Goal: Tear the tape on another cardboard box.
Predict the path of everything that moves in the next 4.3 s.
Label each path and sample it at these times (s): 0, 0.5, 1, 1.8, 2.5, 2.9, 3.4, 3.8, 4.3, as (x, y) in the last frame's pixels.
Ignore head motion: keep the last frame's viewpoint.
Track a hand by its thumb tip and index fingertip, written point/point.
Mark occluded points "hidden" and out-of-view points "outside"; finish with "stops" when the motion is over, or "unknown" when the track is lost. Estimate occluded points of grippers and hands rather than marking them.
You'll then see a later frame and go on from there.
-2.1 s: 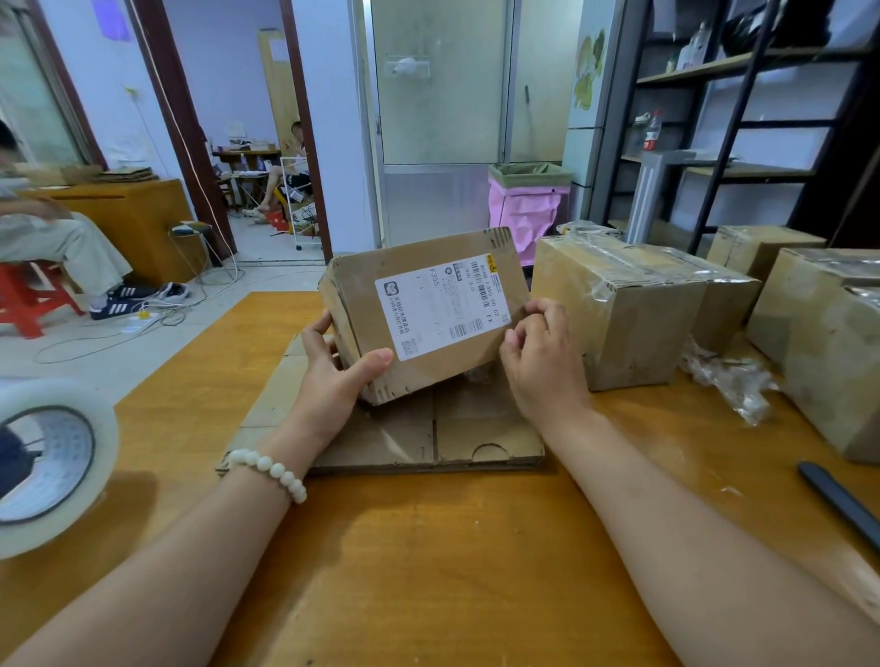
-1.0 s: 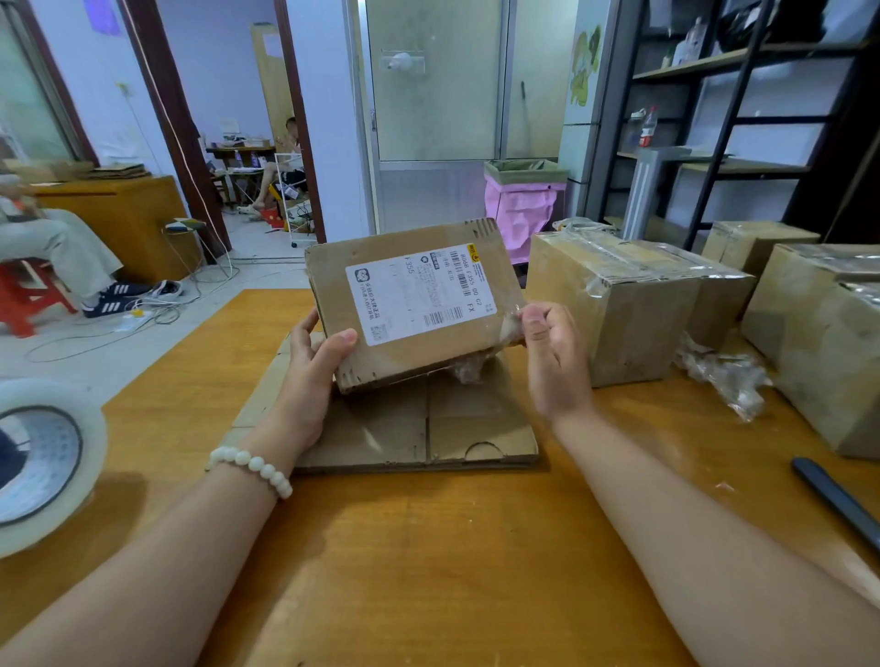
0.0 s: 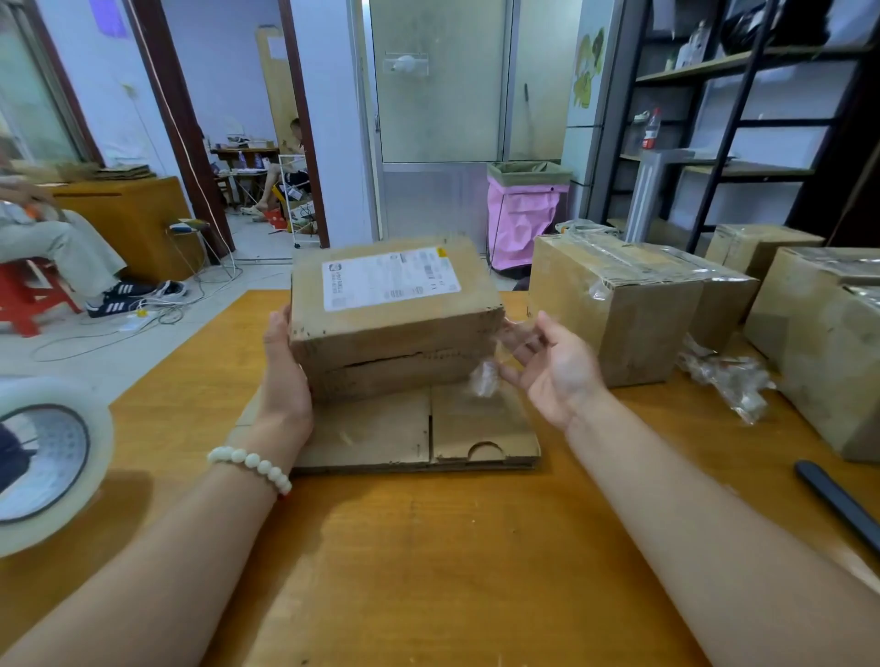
small cardboard box with white label: (396, 316) (367, 330) (367, 331) (373, 334) (365, 333) (364, 333) (357, 331) (368, 322) (372, 301)
crumpled strip of clear tape: (485, 377) (459, 388) (461, 384) (449, 388) (450, 394) (441, 395) (422, 419) (455, 406) (441, 382)
left hand: (272, 304)/(317, 297) (388, 355)/(367, 297) (396, 362)/(371, 304) (402, 364)/(378, 308) (391, 353)/(361, 308) (393, 358)/(361, 307) (372, 340)/(347, 305) (388, 395)/(371, 290) (390, 370)/(361, 284)
right hand: (533, 311)/(515, 322) (475, 331)/(462, 348) (446, 383)/(465, 366) (438, 354)/(462, 379) (464, 364)/(468, 346) (466, 362)/(468, 374) (451, 397)/(437, 373) (487, 384)/(471, 364) (449, 374)/(454, 340)

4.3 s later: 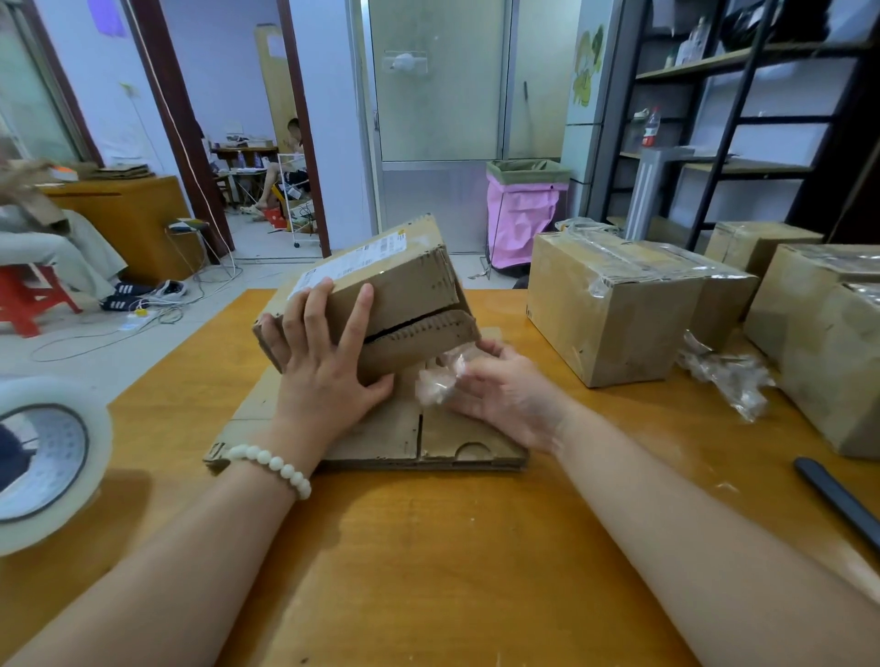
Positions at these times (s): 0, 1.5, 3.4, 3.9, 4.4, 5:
small cardboard box with white label: (371, 300) (392, 288) (392, 303) (409, 304) (425, 345) (402, 324)
crumpled strip of clear tape: (440, 381) (473, 370) (693, 326) (648, 396) stops
left hand: (389, 369)/(360, 283) (394, 362)/(344, 274) (400, 376)/(377, 292) (415, 373)/(383, 291) (404, 436)/(361, 293) (367, 357)/(341, 282)
right hand: (448, 372)/(454, 339) (451, 350)/(458, 330) (738, 328)/(801, 287) (586, 286)/(574, 268) (477, 341)/(487, 320) (462, 363)/(453, 327)

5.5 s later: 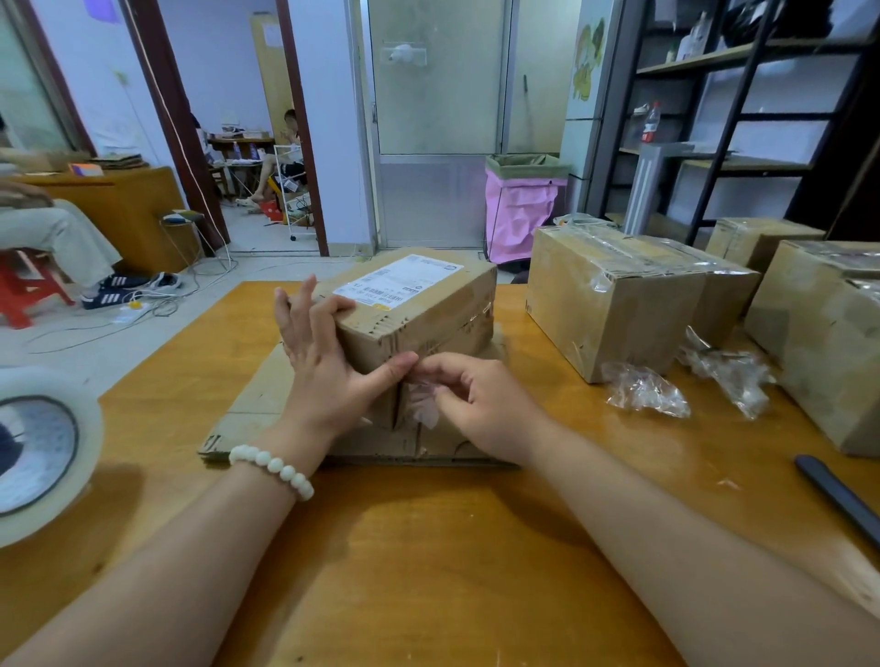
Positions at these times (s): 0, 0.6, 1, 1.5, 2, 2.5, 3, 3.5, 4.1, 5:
small cardboard box with white label: (404, 327) (408, 329) (410, 325) (411, 323) (413, 322) (420, 323) (421, 320) (422, 319) (423, 320) (431, 321)
small wad of clear tape: (422, 403) (423, 390) (425, 383) (467, 366) (448, 356) (470, 340) (470, 342) (464, 347) (465, 350) (473, 347)
left hand: (412, 348)/(353, 306) (422, 408)/(364, 292) (415, 395)/(372, 298) (407, 389)/(369, 298) (409, 383)/(368, 297) (417, 385)/(382, 301) stops
right hand: (435, 386)/(406, 368) (433, 373)/(423, 357) (438, 376)/(420, 378) (473, 356)/(446, 339) (436, 357)/(421, 333) (467, 338)/(464, 323) (459, 342)/(476, 320) (443, 344)/(455, 349) (461, 345)/(467, 341) (447, 352)/(475, 324)

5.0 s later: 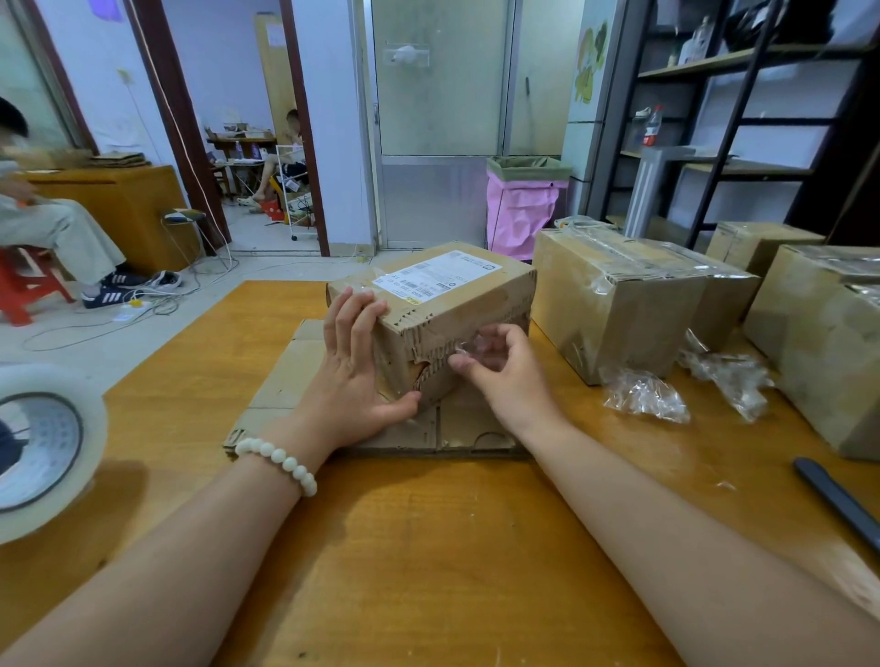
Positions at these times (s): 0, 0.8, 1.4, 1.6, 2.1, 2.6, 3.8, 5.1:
small wad of clear tape: (474, 348) (489, 333) (469, 343) (464, 354) (493, 346) (462, 358) (494, 340) (464, 360)
left hand: (423, 386)/(391, 301) (424, 386)/(394, 301) (422, 386)/(392, 302) (421, 385)/(393, 301) (419, 387)/(391, 301) (413, 382)/(387, 301) (403, 347)/(375, 309) (379, 342)/(365, 305)
right hand: (449, 352)/(477, 325) (480, 346)/(505, 286) (467, 337)/(485, 301) (452, 344)/(468, 356) (487, 348)/(508, 360) (460, 354)/(472, 339) (486, 340)/(493, 341) (465, 354)/(487, 334)

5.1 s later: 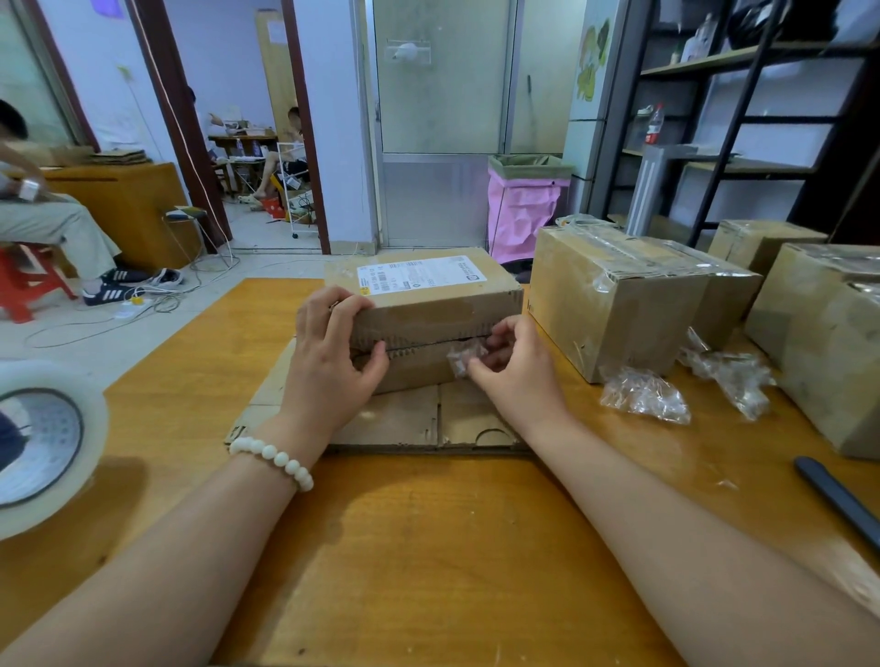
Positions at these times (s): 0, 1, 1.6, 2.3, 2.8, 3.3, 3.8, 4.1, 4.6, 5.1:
small cardboard box with white label: (418, 319) (414, 317) (393, 317) (386, 318) stops
small wad of clear tape: (465, 358) (516, 332) (472, 339) (492, 345) (493, 357) (449, 391) (525, 334) hidden hidden hidden
left hand: (380, 339)/(366, 302) (376, 339)/(359, 300) (413, 365)/(395, 295) (400, 361)/(377, 294) (389, 359)/(370, 296) (428, 391)/(399, 292) (433, 391)/(402, 301) stops
right hand: (465, 352)/(487, 332) (513, 328)/(509, 314) (453, 351)/(462, 348) (492, 345)/(491, 339) (494, 359)/(478, 357) (442, 382)/(438, 371) (509, 328)/(510, 329) (540, 318)/(528, 319) (651, 371)/(654, 365) (615, 392)/(615, 396)

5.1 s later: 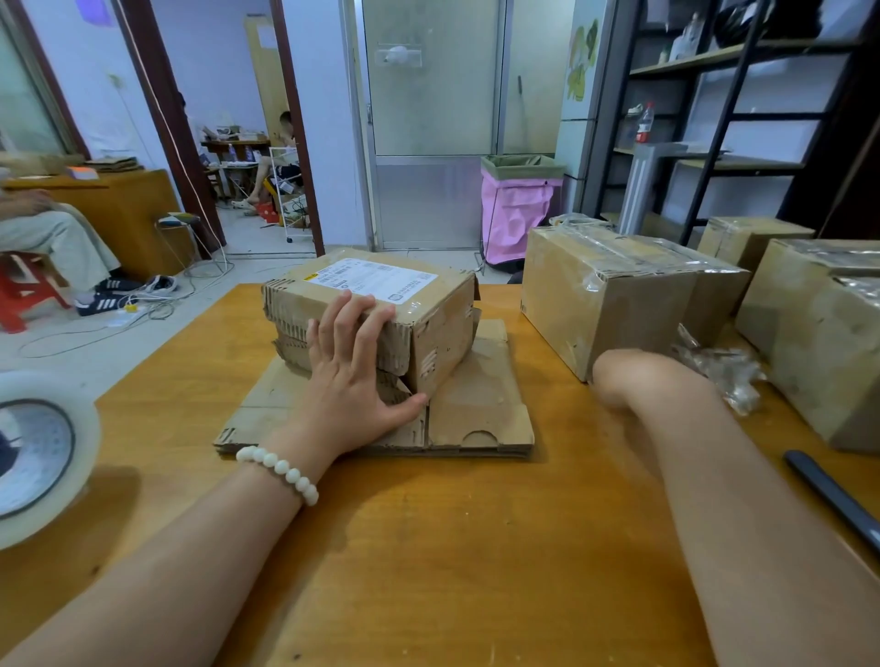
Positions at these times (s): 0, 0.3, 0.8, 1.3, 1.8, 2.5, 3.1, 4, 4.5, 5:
small cardboard box with white label: (375, 325) (376, 325) (377, 323) (407, 332) (412, 325) (400, 323) (400, 320) (423, 324) (420, 325) (406, 324)
left hand: (426, 393)/(394, 306) (425, 392)/(393, 306) (305, 306)/(272, 275) (240, 298)/(303, 323) (286, 295)/(302, 303) (296, 300)/(350, 334) (320, 302)/(334, 318) (403, 355)/(435, 350) (313, 295)/(346, 301) (251, 299)/(298, 307)
right hand: (607, 390)/(608, 394) (585, 312)/(620, 348) (416, 365)/(454, 336) (488, 352)/(496, 328) (455, 340)/(470, 319) (437, 358)/(442, 341) (450, 350)/(467, 336) (437, 338)/(454, 281) (395, 384)/(448, 288) (481, 351)/(468, 279)

